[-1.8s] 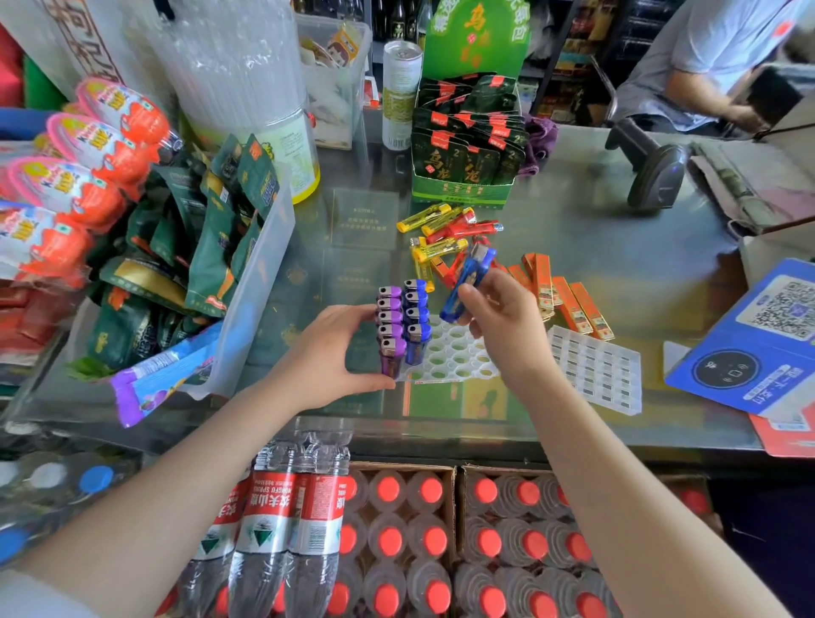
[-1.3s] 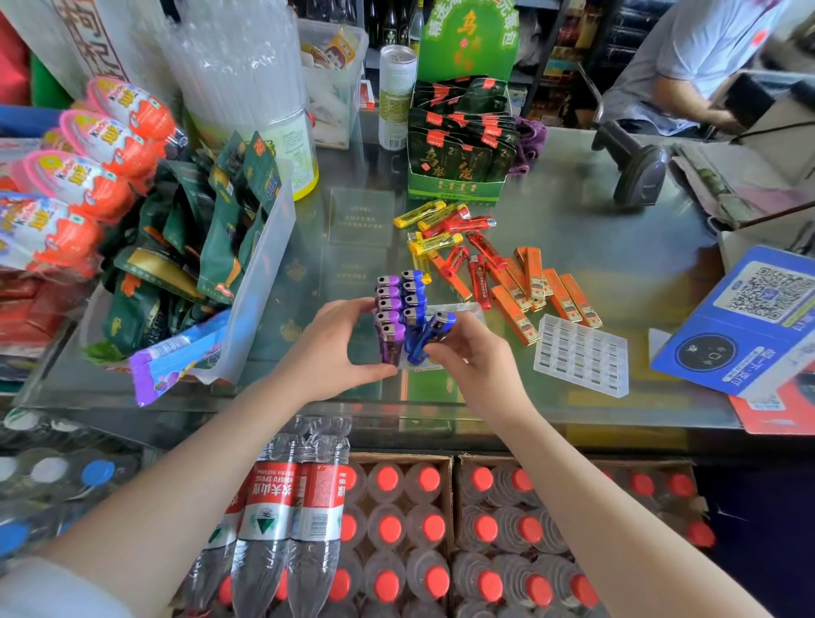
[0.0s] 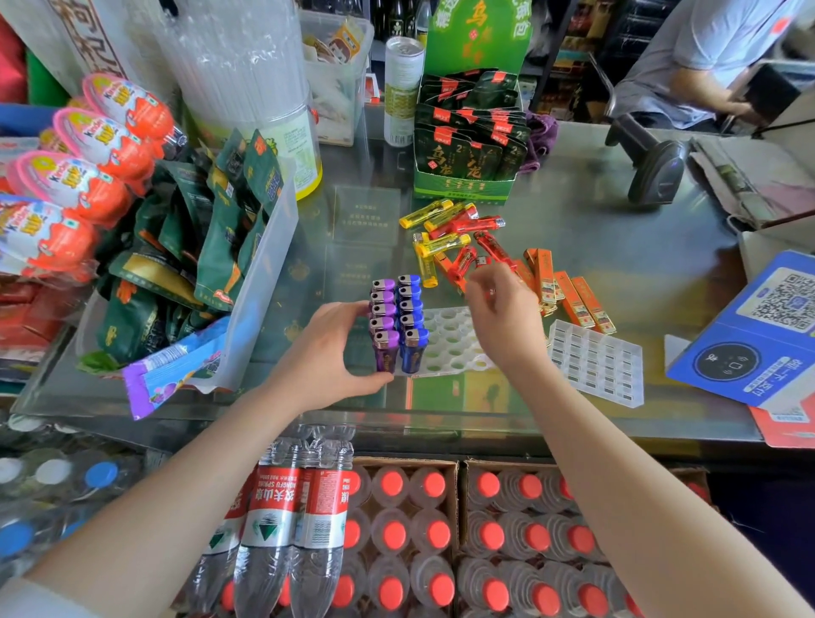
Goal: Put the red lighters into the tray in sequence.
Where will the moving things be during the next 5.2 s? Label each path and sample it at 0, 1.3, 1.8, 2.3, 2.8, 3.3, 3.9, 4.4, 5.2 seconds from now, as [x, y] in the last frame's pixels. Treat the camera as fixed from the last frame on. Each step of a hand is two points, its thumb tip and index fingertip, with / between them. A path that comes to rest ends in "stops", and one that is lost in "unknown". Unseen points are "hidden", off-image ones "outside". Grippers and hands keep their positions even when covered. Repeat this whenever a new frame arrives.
red lighter: [462, 264] [424, 301] [426, 285] stops
red lighter: [487, 282] [487, 282] [483, 272] [470, 270] [441, 304] [426, 306] [428, 297] stops
red lighter: [492, 247] [492, 247] [492, 247] [492, 247] [492, 247] [492, 247] [483, 236] [480, 240] [442, 324]
clear lighter tray with oval holes: [446, 343] [431, 361] [442, 346] [441, 344] [437, 359] [432, 363] [442, 345] [441, 345] [433, 362]
left hand: [395, 372]/[390, 328] [382, 383]/[375, 326] [385, 374]/[383, 325] stops
right hand: [473, 280]/[468, 279] [416, 316]/[429, 308] [498, 283]/[496, 273] [485, 285]/[487, 285] [431, 321]/[437, 307] [420, 328]/[430, 318] [507, 255]/[495, 246] [472, 249]/[470, 241] [434, 333]/[441, 315]

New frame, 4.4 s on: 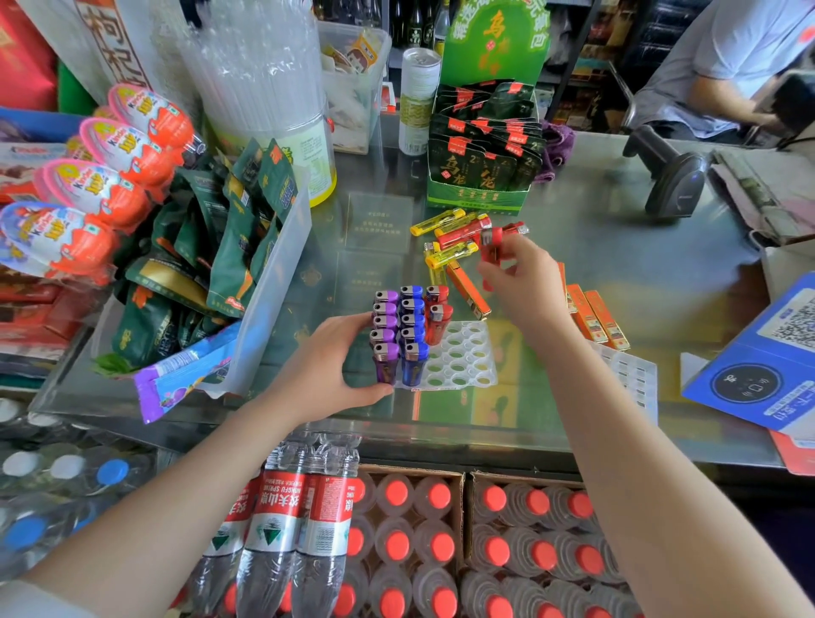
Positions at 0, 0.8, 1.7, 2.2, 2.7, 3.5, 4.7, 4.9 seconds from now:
red lighter: [492, 252] [450, 339] [434, 315] stops
red lighter: [511, 231] [511, 231] [511, 231] [479, 234] [479, 264] [481, 338] [436, 338] [435, 331]
clear lighter tray with oval holes: [450, 357] [441, 373] [451, 359] [451, 358] [451, 358] [447, 369] [440, 368] [450, 348]
left hand: [393, 385]/[394, 331] [396, 385]/[394, 331] [397, 382]/[391, 331] [393, 385]/[389, 314] [394, 386]/[390, 314] [397, 385]/[393, 323] [399, 378]/[393, 322] [394, 374]/[385, 305]
right hand: [483, 260]/[482, 252] [443, 344]/[450, 326] [485, 297]/[469, 285] [500, 242]/[496, 242] [497, 251]/[503, 243] [478, 336]/[474, 321] [438, 348]/[449, 335] [478, 291]/[459, 287]

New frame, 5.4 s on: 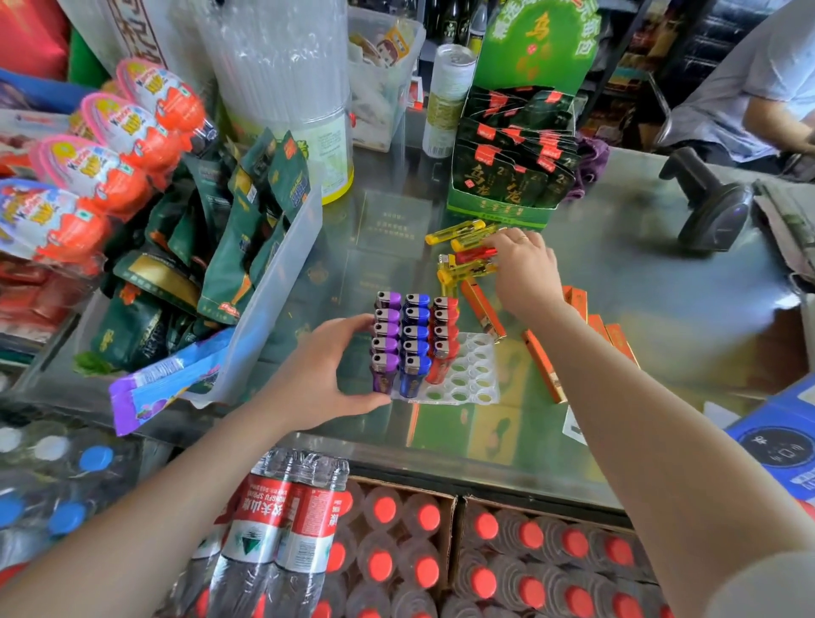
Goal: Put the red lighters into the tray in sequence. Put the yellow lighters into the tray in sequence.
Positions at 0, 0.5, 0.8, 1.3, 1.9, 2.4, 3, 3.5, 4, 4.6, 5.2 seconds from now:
red lighter: [475, 255] [502, 259] [509, 317] [478, 389] [440, 386] [432, 384] stops
yellow lighter: [469, 270] [469, 270] [469, 270] [469, 270] [469, 270] [469, 270] [464, 266] [455, 275] [471, 329] [459, 317] [461, 307]
clear lighter tray with oval holes: [456, 373] [454, 374] [454, 375] [454, 369] [433, 392] [461, 369] [461, 369] [455, 385] [455, 389] [454, 387] [452, 374]
left hand: [392, 396]/[385, 320] [393, 395]/[392, 325] [395, 396]/[394, 324] [393, 393]/[390, 320] [394, 396]/[389, 321] [390, 398]/[383, 318] [389, 399]/[384, 318] [379, 412]/[378, 328] [380, 411]/[375, 328] [382, 409]/[379, 328] [385, 393]/[380, 321]
right hand: [518, 264]/[490, 232] [508, 268]/[504, 252] [514, 319]/[518, 304] [481, 382]/[482, 371] [436, 387]/[452, 368] [478, 317]/[481, 303] [478, 270]/[481, 252] [475, 269]/[473, 264] [467, 326]/[470, 306] [447, 329]/[453, 311] [449, 270]/[465, 276]

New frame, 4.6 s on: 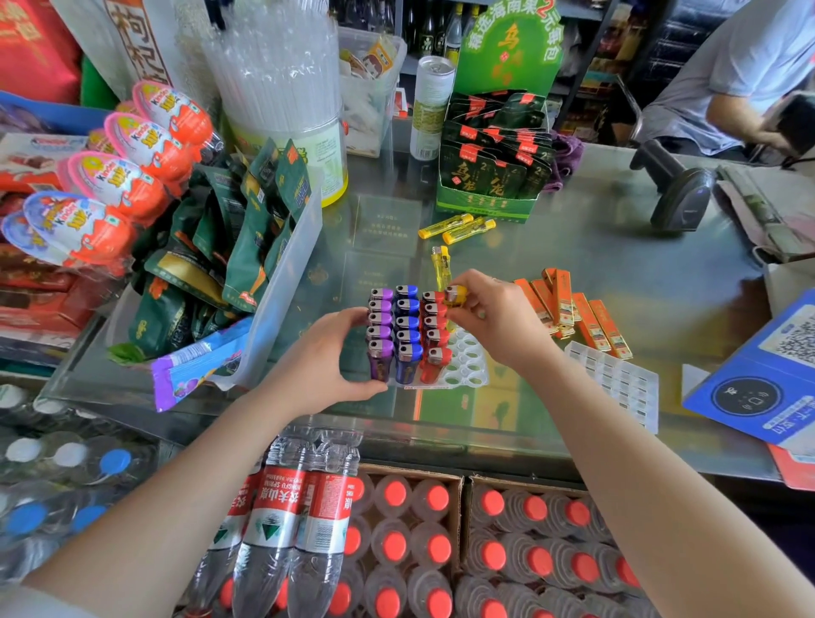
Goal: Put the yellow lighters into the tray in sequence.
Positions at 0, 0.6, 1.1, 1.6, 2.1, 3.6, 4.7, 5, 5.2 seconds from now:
yellow lighter: [455, 297] [452, 274] stops
yellow lighter: [442, 266] [441, 262] [466, 244] [469, 309] [460, 308] [449, 283] stops
yellow lighter: [469, 231] [469, 231] [469, 231] [469, 231] [469, 231] [456, 236] [455, 312] [446, 300] [446, 300]
clear lighter tray with oval holes: [455, 362] [452, 348] [453, 350] [453, 359] [452, 358] [451, 340] [448, 352] [448, 343] [444, 336]
left hand: [390, 385]/[382, 314] [392, 369]/[383, 305] [391, 373]/[382, 303] [388, 373]/[379, 303] [389, 373]/[381, 306] [390, 364]/[382, 295] [389, 366]/[380, 302] [386, 363]/[372, 304] [386, 358]/[373, 302]
right hand: [444, 310]/[449, 294] [442, 260]/[458, 265] [460, 248]/[462, 245] [457, 323]/[463, 321] [453, 323]/[464, 325] [481, 252]/[465, 227] [452, 327]/[467, 327] [474, 313]/[459, 313] [490, 258]/[464, 255]

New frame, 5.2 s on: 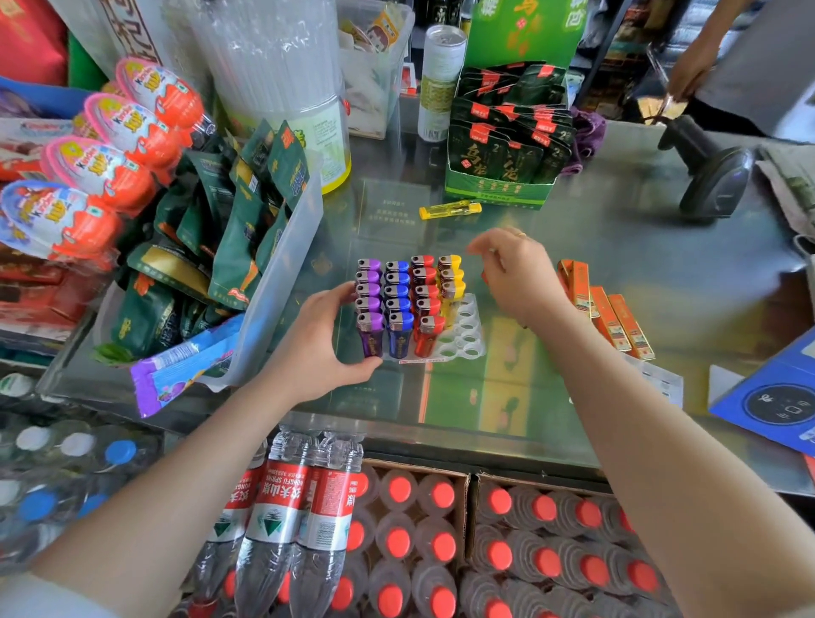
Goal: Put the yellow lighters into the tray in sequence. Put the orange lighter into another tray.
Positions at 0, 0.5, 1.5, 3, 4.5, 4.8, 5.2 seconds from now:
yellow lighter: [450, 210] [435, 216] [475, 324] [412, 175] stops
clear lighter tray with oval holes: [450, 334] [449, 334] [443, 341] [401, 232] [400, 194] stops
clear lighter tray with square grid: [655, 382] [655, 382] [655, 382] [655, 382] [563, 412] [450, 400] [428, 369]
left hand: [387, 357]/[374, 296] [383, 355]/[373, 285] [384, 354]/[375, 302] [372, 249]/[361, 200] [483, 431]/[487, 358] [443, 446]/[443, 341] [412, 412]/[406, 317]
right hand: [501, 250]/[473, 246] [470, 226]/[452, 208] [460, 319]/[478, 332] [415, 240]/[438, 233] [534, 447]/[553, 370] [430, 444]/[443, 355] [496, 295]/[515, 281]

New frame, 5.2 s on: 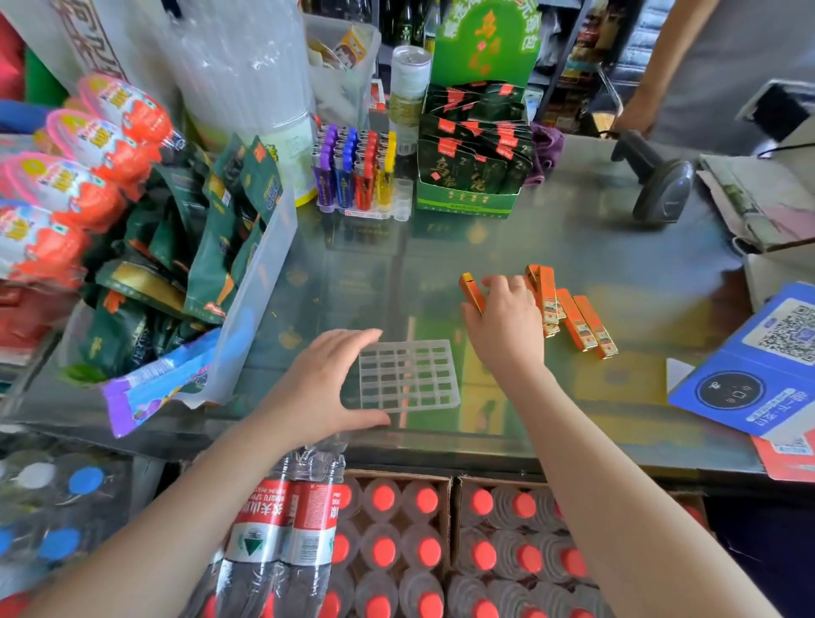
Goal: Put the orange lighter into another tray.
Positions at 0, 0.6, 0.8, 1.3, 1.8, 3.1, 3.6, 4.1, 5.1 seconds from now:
clear lighter tray with square grid: [407, 375] [414, 369] [415, 374] [411, 373] [438, 365] [426, 378] [428, 396] [428, 396] [419, 379]
orange lighter: [472, 292] [409, 312] [403, 322] [393, 322] [397, 328] stops
orange lighter: [510, 333] [510, 333] [510, 333] [510, 333] [504, 328] [420, 325] [441, 359] [460, 357] [411, 326]
left hand: [394, 417]/[384, 325] [395, 407]/[382, 328] [399, 405]/[381, 338] [398, 399]/[390, 322] [408, 398]/[400, 317] [399, 407]/[391, 327] [437, 362]/[442, 335] [419, 339]/[429, 326] [398, 408]/[390, 325]
right hand: [470, 300]/[487, 286] [410, 323]/[410, 312] [403, 330]/[399, 322] [392, 334]/[400, 324] [499, 338]/[523, 334] [419, 322]/[420, 313] [432, 325]/[426, 330] [458, 341]/[451, 334] [404, 334]/[411, 323]

